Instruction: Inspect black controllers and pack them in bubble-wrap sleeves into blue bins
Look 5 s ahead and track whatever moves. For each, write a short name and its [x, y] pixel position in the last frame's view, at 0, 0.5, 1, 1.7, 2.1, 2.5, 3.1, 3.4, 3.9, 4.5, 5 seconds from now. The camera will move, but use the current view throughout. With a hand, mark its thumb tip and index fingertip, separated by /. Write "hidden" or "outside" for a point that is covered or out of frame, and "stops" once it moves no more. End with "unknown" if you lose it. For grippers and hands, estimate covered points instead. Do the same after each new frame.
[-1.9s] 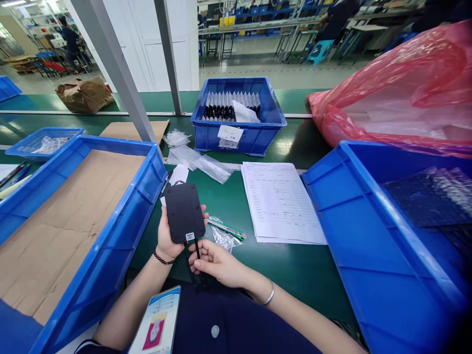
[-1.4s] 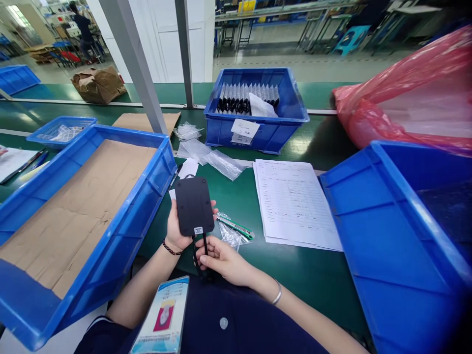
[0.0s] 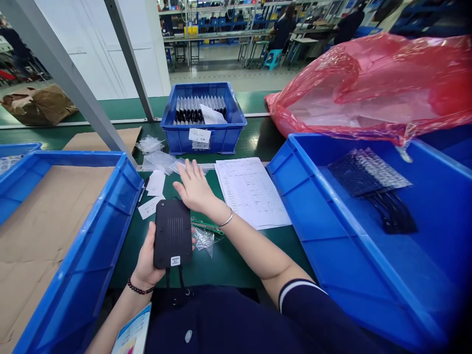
black controller with cables: [173, 233] [164, 236] [162, 212] [144, 220] [151, 225] [155, 229] [165, 236] stops
green utility knife: [208, 228] [208, 228] [208, 228] [193, 224] [194, 221] [201, 205] [195, 212] stops
left hand: [156, 221]/[182, 219] [147, 222]/[175, 218] [158, 212]/[149, 196] [123, 215]/[151, 202] [129, 219]/[156, 207] [136, 218]/[165, 213] [147, 223]/[175, 219] stops
right hand: [167, 192]/[172, 170] [175, 187]/[178, 170] [163, 243]/[162, 253] [193, 222]/[193, 218] [193, 225]/[192, 220] [196, 206]/[192, 202] [189, 210]/[183, 210] stops

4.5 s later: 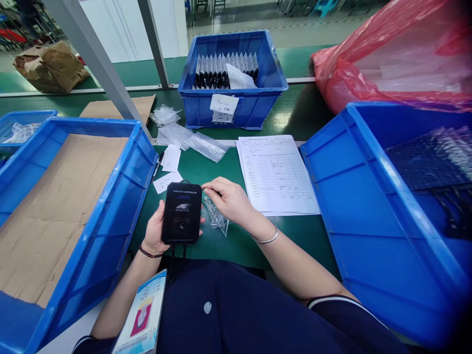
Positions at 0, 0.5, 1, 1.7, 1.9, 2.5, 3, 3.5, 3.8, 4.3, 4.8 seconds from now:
black controller with cables: [182, 213] [182, 213] [182, 213] [184, 213] [183, 212] [183, 212] [182, 210] [179, 205] [170, 194] [166, 188] [181, 192]
green utility knife: [217, 193] [217, 192] [218, 192] [214, 195] [214, 192] [211, 188] [210, 191] [201, 200] [204, 214] [247, 226] hidden
clear protective film: hidden hidden hidden hidden hidden hidden hidden [182, 191] [172, 203] [194, 224] [202, 234]
left hand: [164, 199]/[193, 197] [164, 198]/[192, 196] [164, 199]/[192, 196] [166, 199]/[191, 197] [164, 199]/[189, 197] [166, 204]/[190, 202] [165, 203]/[186, 199] [165, 200]/[184, 195] [151, 188]/[178, 185] [141, 183]/[173, 173] [167, 183]/[189, 180]
right hand: [208, 189]/[199, 189] [208, 189]/[199, 188] [209, 189]/[200, 188] [202, 196]/[201, 184] [202, 195]/[205, 190] [203, 188]/[202, 190] [200, 193]/[202, 191] [193, 195]/[194, 201] [194, 214]/[194, 218] [231, 221]/[230, 224] [190, 196]/[192, 198]

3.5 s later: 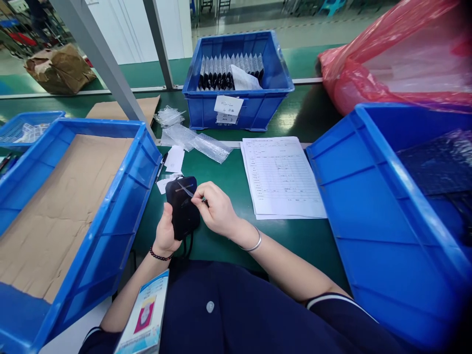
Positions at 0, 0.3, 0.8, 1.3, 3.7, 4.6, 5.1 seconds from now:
black controller with cables: [183, 206] [174, 195] [170, 189] [185, 193] [306, 162] [221, 191] [247, 171]
green utility knife: [205, 202] [207, 216] [251, 230] hidden hidden [256, 214] [256, 214]
clear protective film: [187, 193] [176, 205] [198, 226] [206, 236] hidden hidden hidden
bubble-wrap sleeve: hidden hidden hidden hidden [232, 178] [163, 161] [176, 163]
left hand: [169, 201]/[188, 196] [155, 189]/[182, 186] [146, 184]/[177, 174] [171, 184]/[193, 182] [207, 185]/[210, 180] [172, 160]/[167, 157] [179, 170]/[177, 164]
right hand: [197, 196]/[198, 202] [198, 216]/[198, 220] [235, 223]/[235, 227] [194, 197]/[196, 200] [245, 198]/[243, 182] [220, 226]/[225, 240] [230, 200]/[224, 208]

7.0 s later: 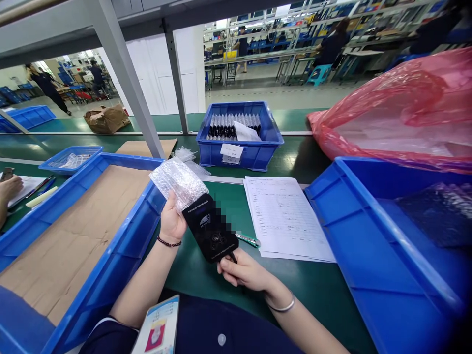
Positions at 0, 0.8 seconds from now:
bubble-wrap sleeve: [178, 183] [185, 195]
left hand: [172, 191]/[184, 184] [184, 205]/[191, 198]

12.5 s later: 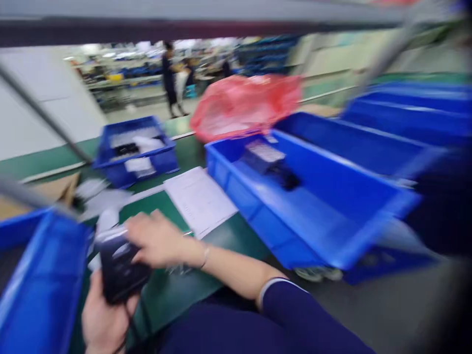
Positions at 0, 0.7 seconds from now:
black controller with cables: [122, 264] [113, 263]
right hand: [134, 262]/[130, 241] [126, 303]/[133, 267]

